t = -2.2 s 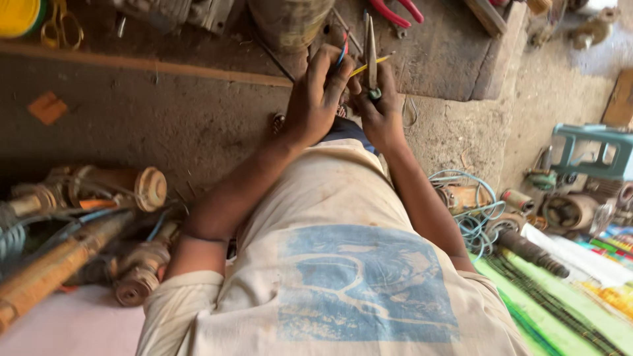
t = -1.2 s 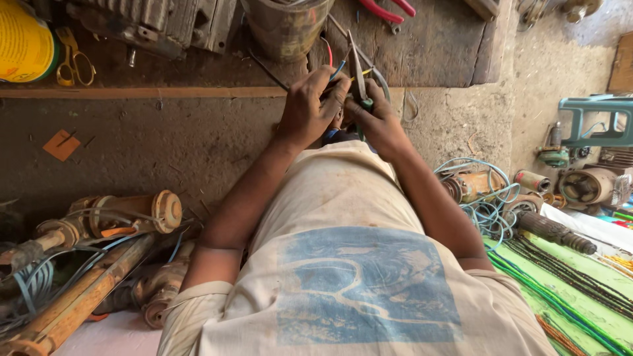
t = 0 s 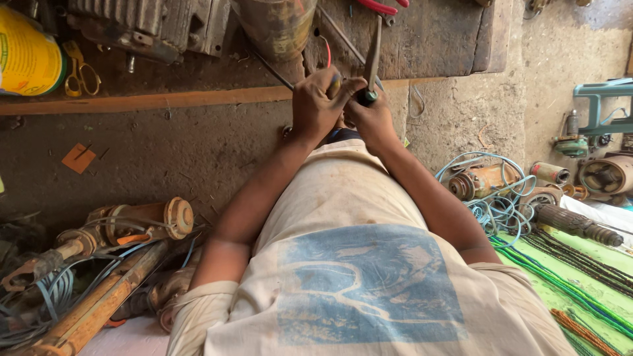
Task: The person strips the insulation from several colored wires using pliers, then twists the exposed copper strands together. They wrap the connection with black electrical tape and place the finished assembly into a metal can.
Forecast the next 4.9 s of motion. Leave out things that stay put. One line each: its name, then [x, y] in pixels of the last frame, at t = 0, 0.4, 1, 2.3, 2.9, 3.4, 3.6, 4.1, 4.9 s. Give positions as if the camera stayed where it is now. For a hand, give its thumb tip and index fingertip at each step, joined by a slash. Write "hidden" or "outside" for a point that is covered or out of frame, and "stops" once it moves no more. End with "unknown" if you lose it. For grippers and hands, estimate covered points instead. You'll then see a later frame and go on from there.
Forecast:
green-handled long-nose pliers: [371, 75] [358, 78] [323, 72] [358, 80] [369, 101] [367, 89] [374, 92] [399, 80] [354, 114]
grey cable with colored wires: [331, 75] [311, 62] [309, 70] [317, 75] [321, 62] [348, 86] [354, 90] [350, 106] [344, 112]
red insulation piece: hidden hidden hidden hidden hidden hidden hidden [416, 78] [458, 108]
left hand: [363, 81]/[330, 89] [311, 71]/[318, 52] [314, 73]/[303, 71] [319, 87]/[321, 89] [317, 77]/[314, 85] [344, 96]/[339, 102] [353, 102]/[349, 104] [355, 114]/[350, 112] [352, 122]/[339, 120]
right hand: [344, 96]/[349, 92] [356, 104]/[358, 88] [325, 97]/[327, 60] [335, 102]/[347, 80] [365, 113]/[362, 86] [364, 108]/[366, 81] [366, 109]/[366, 85] [389, 74]/[393, 63] [358, 136]/[358, 115]

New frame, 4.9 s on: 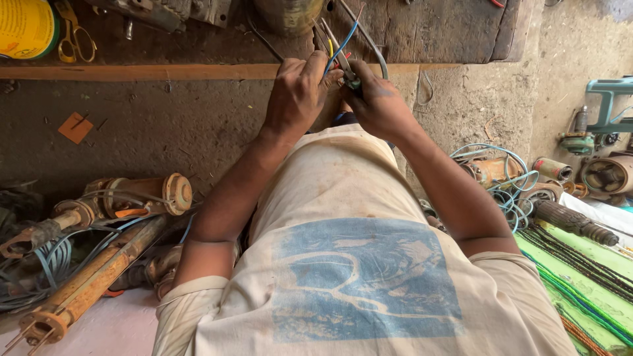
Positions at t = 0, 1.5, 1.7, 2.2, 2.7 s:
green-handled long-nose pliers: [345, 67] [364, 50] [384, 62] [372, 38] [332, 51]
grey cable with colored wires: [331, 59] [310, 43] [299, 60] [188, 156] hidden
left hand: [340, 72]/[325, 69] [317, 62]/[302, 72] [291, 79]/[299, 71] [190, 161]/[185, 148] [116, 125]/[84, 109]
right hand: [348, 95]/[350, 70] [367, 85]/[365, 39] [395, 91]/[389, 46] [375, 60]/[369, 21] [315, 56]/[308, 33]

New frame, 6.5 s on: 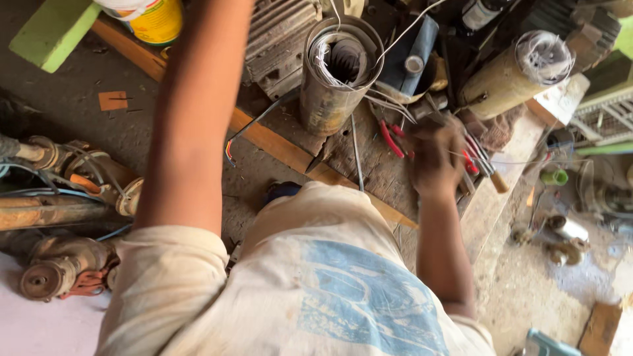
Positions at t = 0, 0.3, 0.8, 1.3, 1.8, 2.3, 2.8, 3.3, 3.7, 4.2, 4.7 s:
white motor lead wires: [391, 104] [391, 104] [378, 122] [380, 194] [376, 144] [375, 124] [357, 138] [345, 124] [347, 134] [354, 105] [335, 96]
right hand: [431, 128]/[416, 133] [390, 195]/[388, 162] [369, 116]/[375, 102] [395, 289]/[398, 286] [389, 149]/[410, 123] [371, 112]/[372, 113] [358, 160]/[352, 160] [352, 148]/[344, 150] [348, 161]/[348, 165] [348, 132]/[359, 130] [415, 143]/[413, 139]

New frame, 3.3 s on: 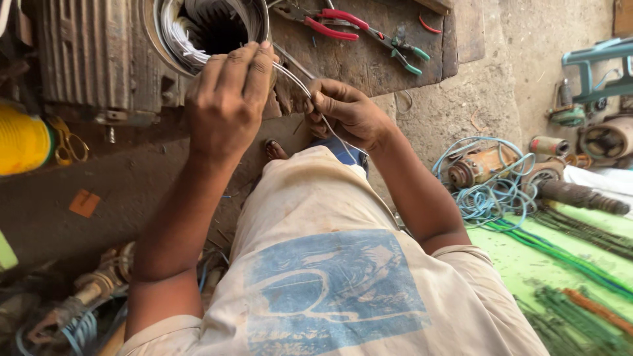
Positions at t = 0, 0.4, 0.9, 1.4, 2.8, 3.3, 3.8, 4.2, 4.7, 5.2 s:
white motor lead wires: [294, 79] [306, 87] [293, 54] [269, 76] [295, 47] [330, 46] [336, 44] [273, 35] stops
left hand: [262, 57]/[264, 42] [270, 71]/[265, 57] [267, 52]/[263, 44] [235, 105]/[219, 92] [234, 23]/outside [254, 9]/outside [271, 17]/outside [109, 22]/[74, 10] unknown
right hand: [321, 97]/[315, 105] [329, 113]/[331, 113] [313, 106]/[318, 87] [377, 29]/[369, 24] [369, 66]/[359, 50] [397, 71]/[392, 72] [400, 59]/[393, 60] [456, 53]/[445, 24] [426, 101]/[429, 85] outside

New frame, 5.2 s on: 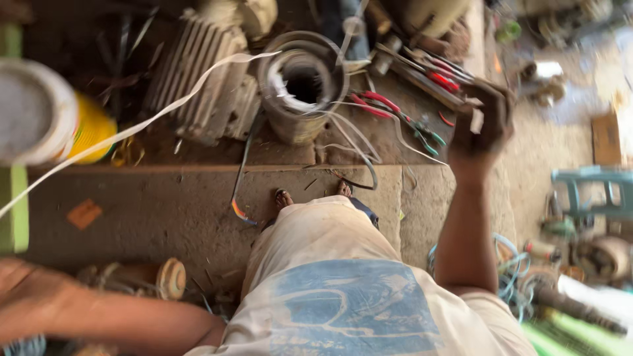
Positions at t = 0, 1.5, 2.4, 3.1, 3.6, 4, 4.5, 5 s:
white motor lead wires: [391, 117] [391, 117] [383, 72] [390, 85] [378, 116] [395, 125] [381, 125] [373, 142]
small piece of sandpaper: [477, 121] [471, 191] hidden [377, 88] [397, 119] [436, 154] [384, 119] [374, 140]
left hand: outside [41, 101]/[31, 112] [359, 80]/[353, 75] [364, 92]/[358, 95] [369, 121]/[344, 130] [369, 127]/[344, 136] [375, 129]/[360, 124] [369, 144]/[356, 128]
right hand: [470, 103]/[467, 91] [462, 179]/[457, 176] [386, 148]/[379, 111] [385, 100]/[368, 67] [407, 134]/[404, 118] [438, 151]/[426, 139] [368, 143]/[373, 102] [373, 157]/[368, 126]

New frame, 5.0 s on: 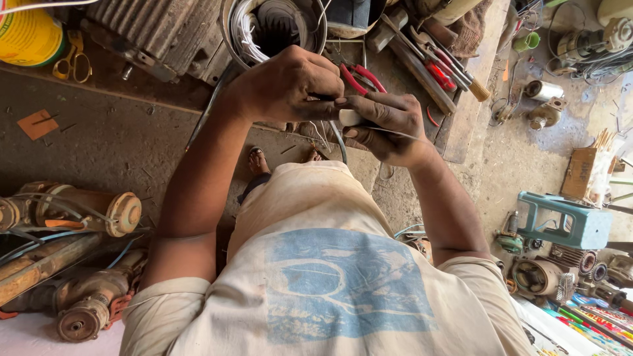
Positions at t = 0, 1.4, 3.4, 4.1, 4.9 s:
white motor lead wires: [348, 119] [354, 102] [321, 116] stops
long white wire: [324, 10] hidden hidden [366, 145] [383, 164]
small piece of sandpaper: [349, 117] [495, 167] hidden [357, 112] hidden
left hand: [342, 121]/[335, 98] [339, 105]/[302, 98] unknown
right hand: [345, 136]/[346, 100] [497, 200]/[511, 168] [394, 181]/[390, 148] [353, 134]/[378, 86] [493, 259]/[492, 257]

